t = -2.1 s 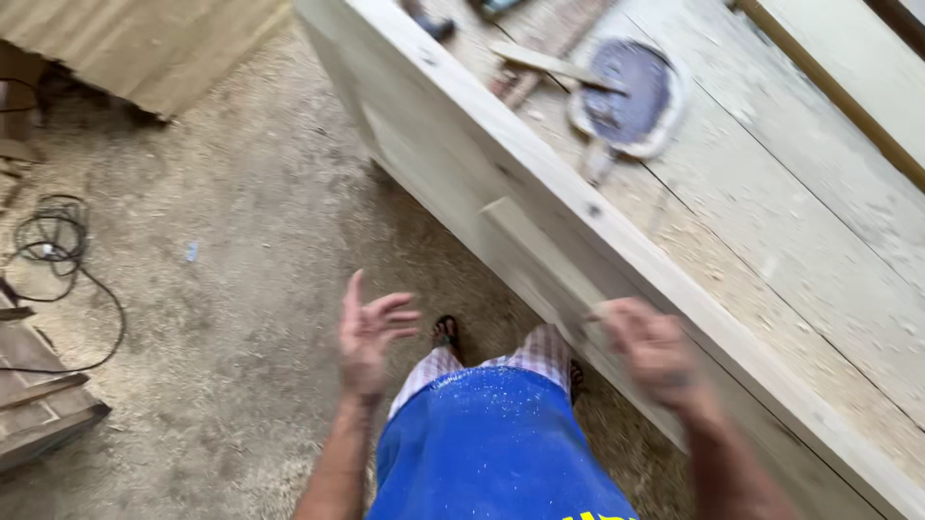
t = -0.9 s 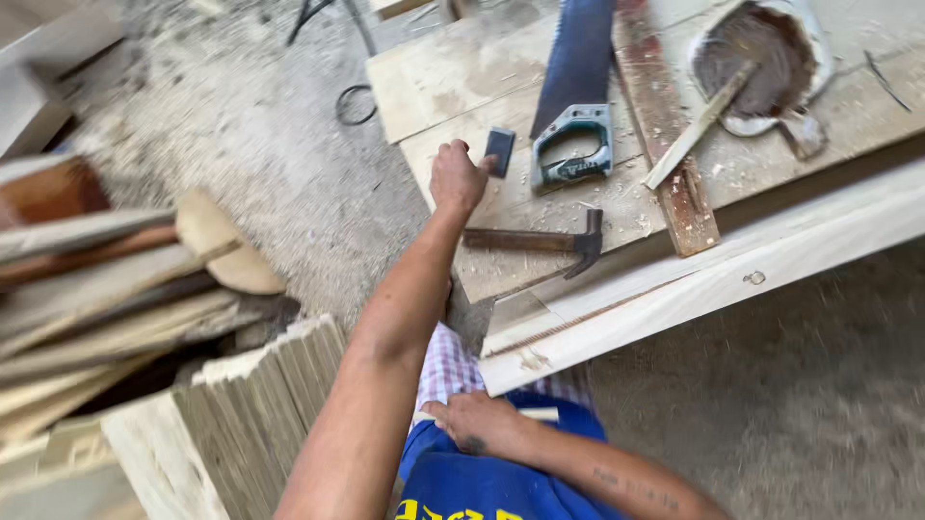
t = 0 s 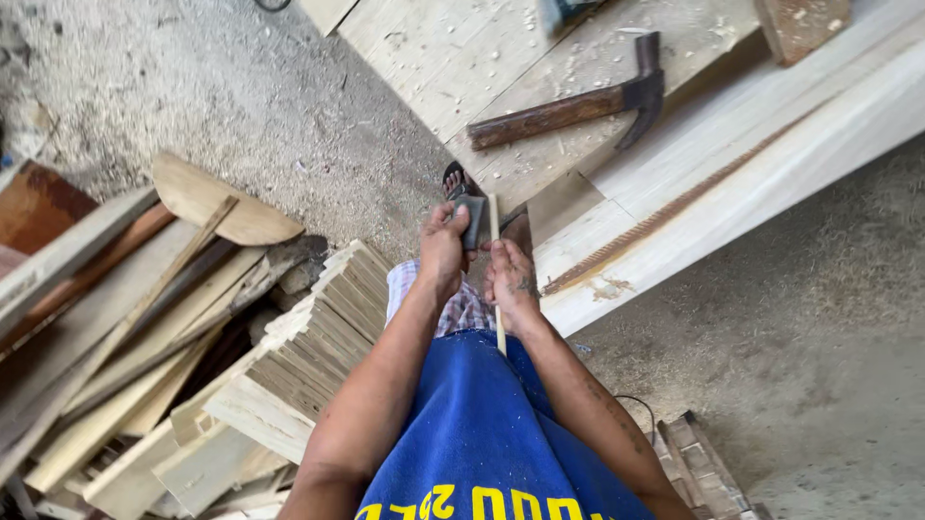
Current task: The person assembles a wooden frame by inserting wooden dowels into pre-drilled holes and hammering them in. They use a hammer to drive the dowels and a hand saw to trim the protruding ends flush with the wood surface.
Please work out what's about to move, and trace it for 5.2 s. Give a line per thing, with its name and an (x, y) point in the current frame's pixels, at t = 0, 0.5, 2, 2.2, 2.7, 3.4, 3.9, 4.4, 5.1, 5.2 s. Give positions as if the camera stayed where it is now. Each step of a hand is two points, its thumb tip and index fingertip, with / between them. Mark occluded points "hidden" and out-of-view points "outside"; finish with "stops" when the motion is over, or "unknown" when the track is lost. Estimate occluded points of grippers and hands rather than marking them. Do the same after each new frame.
small dark metal blade: (470, 221) (481, 221) hidden hidden (483, 222) (486, 206) (490, 214) (470, 208) (487, 219) (470, 210)
left hand: (465, 206)/(468, 205) (476, 200)/(485, 214) (479, 197)/(473, 210) (480, 201)/(474, 215) (469, 198)/(477, 215) (470, 202)/(472, 212) (479, 198)/(478, 209) (466, 197)/(475, 213) (471, 198)/(471, 202) (457, 200)/(468, 210)

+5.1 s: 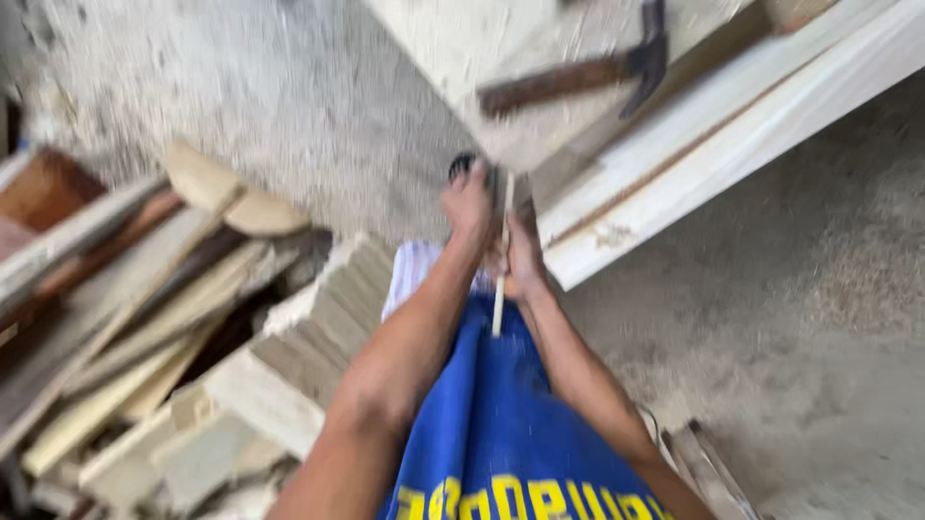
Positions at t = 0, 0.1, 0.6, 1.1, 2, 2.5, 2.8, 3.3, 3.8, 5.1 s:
round wooden dowel: (503, 254) (500, 238) (498, 264) (455, 280) outside hidden hidden outside outside outside
small dark metal blade: (490, 183) (473, 176) (498, 182) (459, 36) (466, 21) stops
claw hammer with wooden handle: (578, 78) (578, 78) (578, 78) (578, 78) (616, 82) outside outside outside outside outside
left hand: (474, 161)/(474, 167) (460, 164)/(471, 176) (490, 167)/(485, 182) (461, 25)/(451, 21) (614, 140)/(561, 146) outside outside outside outside outside
right hand: (509, 201)/(497, 220) (509, 203)/(496, 219) (509, 211)/(492, 221) (458, 296)/(457, 261) outside outside unknown

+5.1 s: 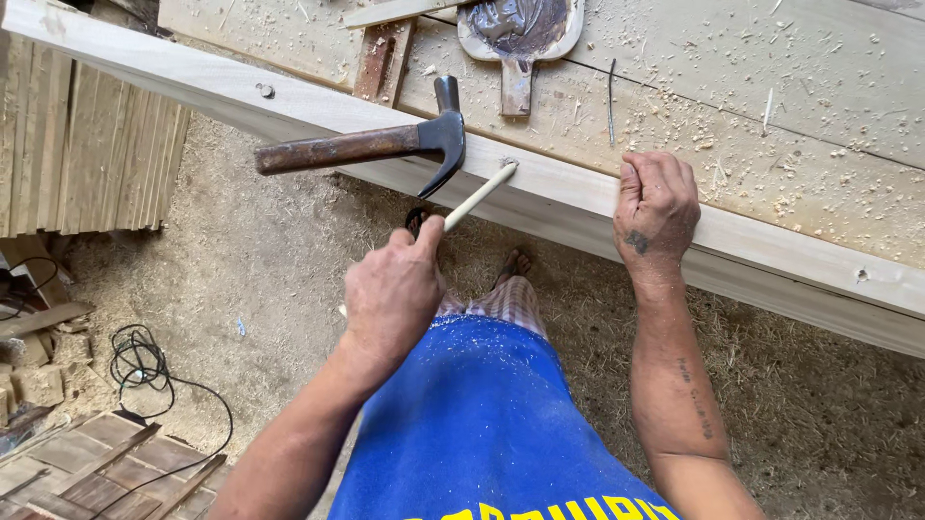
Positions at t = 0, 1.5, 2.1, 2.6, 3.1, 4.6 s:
round wooden dowel: (429, 235) (517, 138) (509, 139) (513, 152) stops
claw hammer with wooden handle: (369, 146) (370, 156) (329, 145) (226, 103) outside (361, 106)
left hand: (422, 249)/(430, 227) (374, 180)/(353, 137) (353, 185)/outside (262, 191)/outside (285, 202)/(296, 87) (339, 216)/(347, 70)
right hand: (625, 162)/(629, 160) (522, 147)/(527, 82) (511, 125)/(506, 119) (519, 179)/(538, 136) (600, 232)/(639, 202) (606, 229)/(640, 192)

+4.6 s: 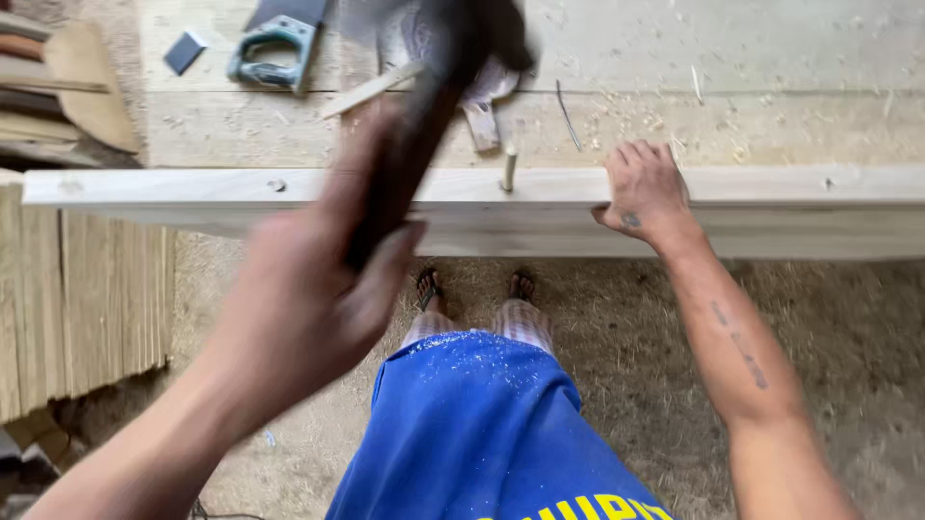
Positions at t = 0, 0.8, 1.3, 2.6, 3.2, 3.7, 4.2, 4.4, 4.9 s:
claw hammer with wooden handle: (412, 144) (364, 133) (284, 63) outside outside outside hidden hidden hidden
flat wooden glue stick: (379, 87) (379, 87) (379, 87) (361, 73) (354, 79) (317, 125) (394, 221) (397, 215) (401, 240)
left hand: (402, 244)/(378, 130) (386, 243)/(353, 135) (294, 135)/(255, 31) (351, 57)/(373, 45) (335, 76)/(351, 59) (333, 113)/(347, 98) (420, 207)/(425, 188) (425, 202)/(429, 184) (428, 219)/(429, 203)
right hand: (595, 215)/(612, 174) (607, 202)/(610, 172) (590, 225)/(611, 172) (611, 149)/(641, 155) (604, 142)/(636, 150) (612, 136)/(628, 141) (618, 133)/(622, 143) (618, 136)/(623, 148) (623, 137)/(624, 152)

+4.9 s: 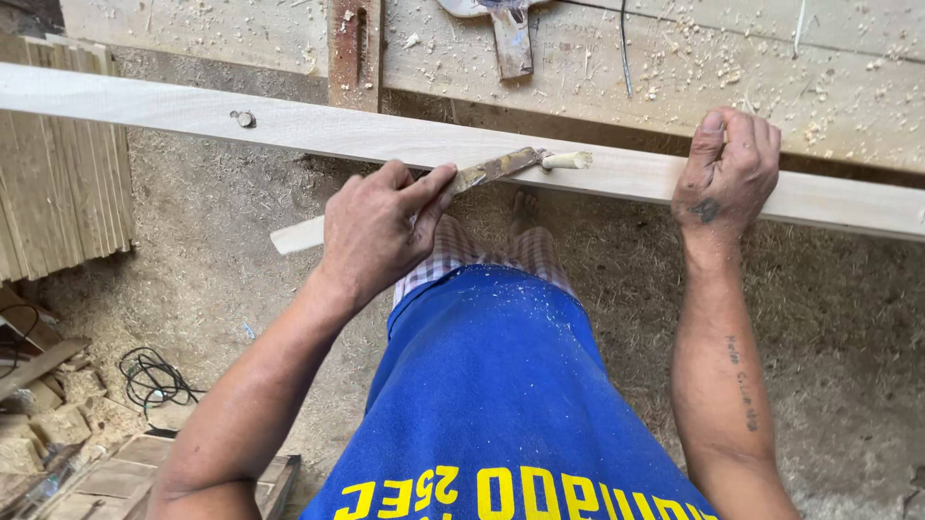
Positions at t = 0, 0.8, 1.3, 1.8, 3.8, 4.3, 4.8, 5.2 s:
flat wooden glue stick: (408, 199) (401, 214) (407, 237) (460, 278) (526, 312) (514, 300) (405, 182) (417, 101)
left hand: (450, 197)/(453, 173) (444, 199)/(451, 166) (454, 228)/(457, 183) (501, 261)/(491, 229) (536, 296)/(523, 268) (521, 283)/(514, 257) (455, 177)/(459, 154) (478, 116)/(488, 105)
right hand: (719, 118)/(706, 129) (719, 121)/(710, 133) (717, 123)/(707, 131) (908, 118)/(852, 140) unknown

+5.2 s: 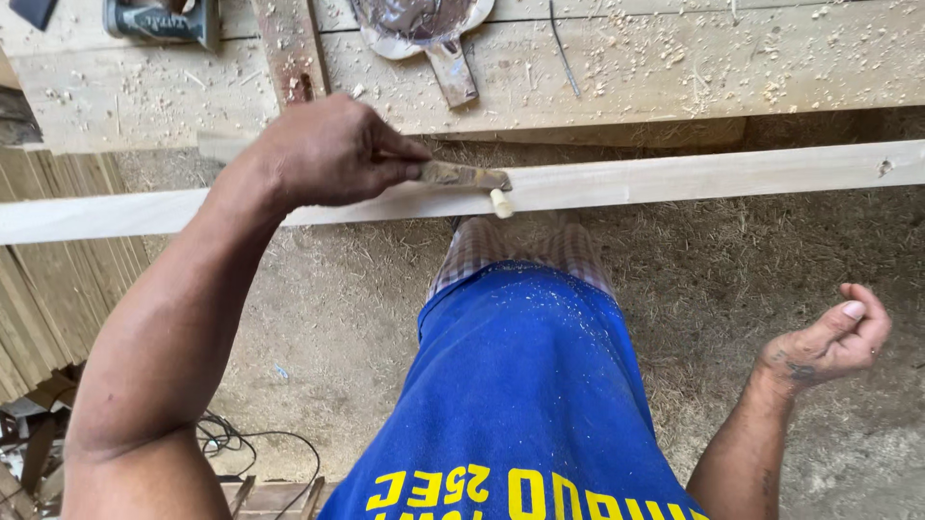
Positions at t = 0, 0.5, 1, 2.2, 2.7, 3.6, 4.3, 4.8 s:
flat wooden glue stick: (354, 163) (340, 280) (375, 284) (435, 281) (359, 294) (383, 229) (455, 78) (812, 194)
left hand: (412, 169)/(422, 153) (381, 271)/(374, 259) (412, 270)/(404, 252) (464, 270)/(466, 248) (398, 289)/(385, 247) (428, 222)/(417, 192) (493, 134)/(491, 85) (817, 217)/(875, 178)

